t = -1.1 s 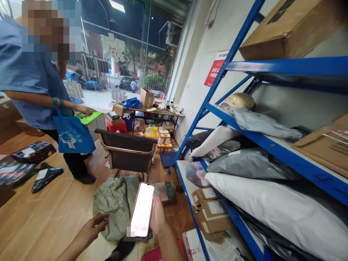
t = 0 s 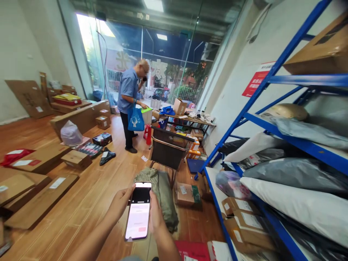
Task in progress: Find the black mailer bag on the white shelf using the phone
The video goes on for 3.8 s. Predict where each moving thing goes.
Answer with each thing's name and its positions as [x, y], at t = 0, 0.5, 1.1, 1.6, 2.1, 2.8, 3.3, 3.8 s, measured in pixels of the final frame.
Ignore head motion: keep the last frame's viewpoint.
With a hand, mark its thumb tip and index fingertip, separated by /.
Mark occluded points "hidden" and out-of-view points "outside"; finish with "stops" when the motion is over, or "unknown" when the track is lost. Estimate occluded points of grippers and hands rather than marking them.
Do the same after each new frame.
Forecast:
smartphone: [139, 212] [93, 216] [80, 216] [82, 211] [84, 209] [85, 211] [83, 213] [83, 215]
left hand: [138, 185]/[135, 198] [84, 215]/[103, 204] [59, 240]/[79, 203] [62, 231]/[88, 198] [63, 231]/[87, 197] [68, 228]/[85, 199] [65, 236]/[85, 200] [62, 235]/[84, 203]
right hand: [149, 189]/[142, 191] [104, 192]/[104, 199] [83, 204]/[86, 204] [77, 227]/[84, 202] [87, 215]/[87, 201] [80, 226]/[87, 200] [80, 209]/[86, 200] [96, 194]/[99, 198]

